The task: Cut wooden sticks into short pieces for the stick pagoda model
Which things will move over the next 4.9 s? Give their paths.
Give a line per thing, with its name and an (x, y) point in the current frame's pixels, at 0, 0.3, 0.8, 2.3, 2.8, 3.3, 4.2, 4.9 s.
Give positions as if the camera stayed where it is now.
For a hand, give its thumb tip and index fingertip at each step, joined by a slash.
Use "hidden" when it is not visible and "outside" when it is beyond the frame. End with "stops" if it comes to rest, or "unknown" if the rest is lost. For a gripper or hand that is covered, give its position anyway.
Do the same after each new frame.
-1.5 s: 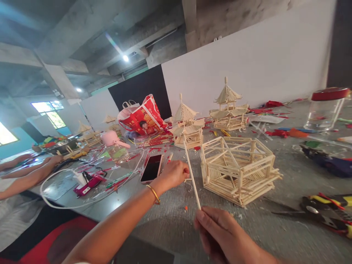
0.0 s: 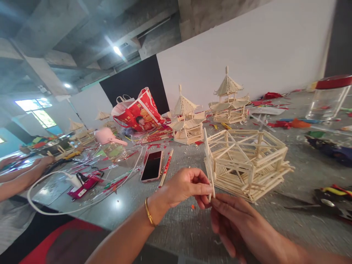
long wooden stick: (210, 163) (206, 160) (200, 154) hidden hidden (195, 162) (202, 146) (209, 150)
short wooden stick piece: (210, 194) (212, 194) (212, 183) hidden hidden hidden (215, 182) (218, 190)
left hand: (217, 190)/(210, 188) (217, 188)/(210, 186) (216, 181)/(213, 182) unknown
right hand: (209, 199)/(208, 209) (209, 195)/(205, 204) (208, 190)/(204, 201) unknown

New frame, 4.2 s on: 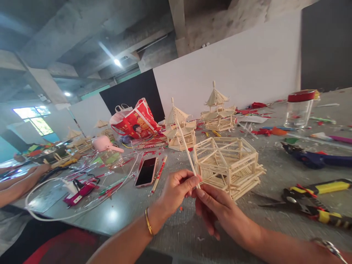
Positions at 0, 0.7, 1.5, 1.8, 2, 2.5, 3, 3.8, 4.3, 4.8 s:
long wooden stick: (188, 153) (192, 156) (193, 161) (190, 157) (190, 157) (191, 156) stops
short wooden stick piece: (197, 183) (198, 190) (199, 190) (196, 185) (197, 185) (198, 185) (198, 186) (195, 186) stops
left hand: (201, 177)/(202, 182) (203, 182)/(201, 193) (200, 184)/(200, 187) (198, 179)/(202, 184) (200, 180)/(202, 186) (200, 181)/(204, 189) (201, 183)/(204, 190) (200, 182)/(201, 189) stops
right hand: (198, 189)/(194, 199) (196, 196)/(197, 208) (196, 200)/(197, 205) (196, 194)/(196, 200) (197, 192)/(197, 204) (197, 191)/(198, 204) (196, 192)/(197, 205) (197, 194)/(194, 206) (196, 193)/(191, 200) (195, 196)/(191, 200)

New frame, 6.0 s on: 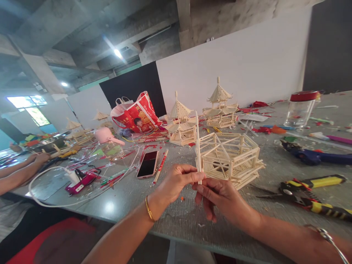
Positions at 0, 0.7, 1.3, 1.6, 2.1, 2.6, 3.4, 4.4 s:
long wooden stick: (199, 147) (189, 142) (171, 156) (175, 155) (176, 160) (176, 159) (176, 161) (170, 169)
yellow and black cutting pliers: (299, 194) (299, 194) (252, 199) (232, 202) (206, 205) (205, 201) (195, 194) (192, 191)
left hand: (204, 174)/(204, 183) (194, 168)/(194, 171) (174, 182)/(172, 190) (175, 189)/(173, 198) (173, 195)/(171, 204) (172, 192)/(170, 203) (166, 185)/(165, 195) (166, 184)/(168, 189)

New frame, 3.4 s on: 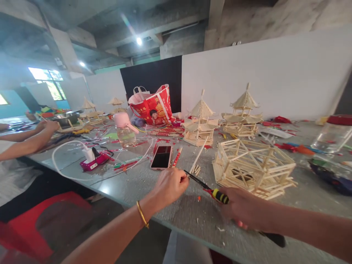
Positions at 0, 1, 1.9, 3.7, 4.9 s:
long wooden stick: (198, 156) (193, 163) (191, 160) (183, 149) (201, 170)
yellow and black cutting pliers: (215, 193) (211, 190) (211, 191) hidden (216, 148)
left hand: (185, 178)/(182, 188) (186, 177)/(187, 183) (185, 177)/(183, 183) (186, 156)/(184, 159) (201, 182)/(202, 187)
right hand: (225, 209)/(222, 209) (222, 213)/(219, 211) (222, 219)/(216, 218) unknown

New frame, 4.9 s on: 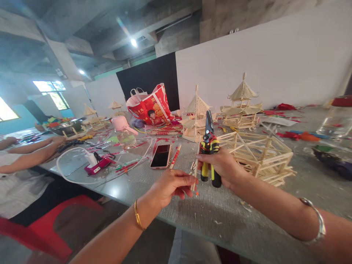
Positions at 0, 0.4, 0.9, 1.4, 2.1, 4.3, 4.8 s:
long wooden stick: (196, 167) (196, 168) (188, 153) (184, 148) (190, 149) (191, 149) (190, 153)
yellow and black cutting pliers: (210, 144) (209, 144) (208, 157) (218, 190) (212, 186) hidden (202, 184)
left hand: (196, 179)/(198, 184) (198, 181)/(197, 187) (188, 173)/(185, 179) (185, 168)/(181, 172) (186, 171)/(184, 174) (176, 167)/(179, 171) (175, 169)/(176, 174)
right hand: (196, 155)/(199, 159) (196, 156)/(200, 160) (199, 169)/(201, 172) (222, 206)/(224, 209) (218, 199)/(220, 202) unknown

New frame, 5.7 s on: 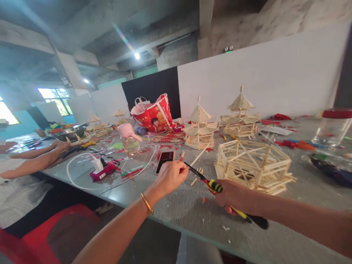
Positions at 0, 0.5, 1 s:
long wooden stick: (199, 157) (196, 160) (186, 157)
left hand: (185, 168)/(186, 175) (188, 169)/(187, 175) (179, 170)/(179, 177)
right hand: (216, 200)/(215, 197) (219, 204)/(215, 200) (216, 206)/(213, 205)

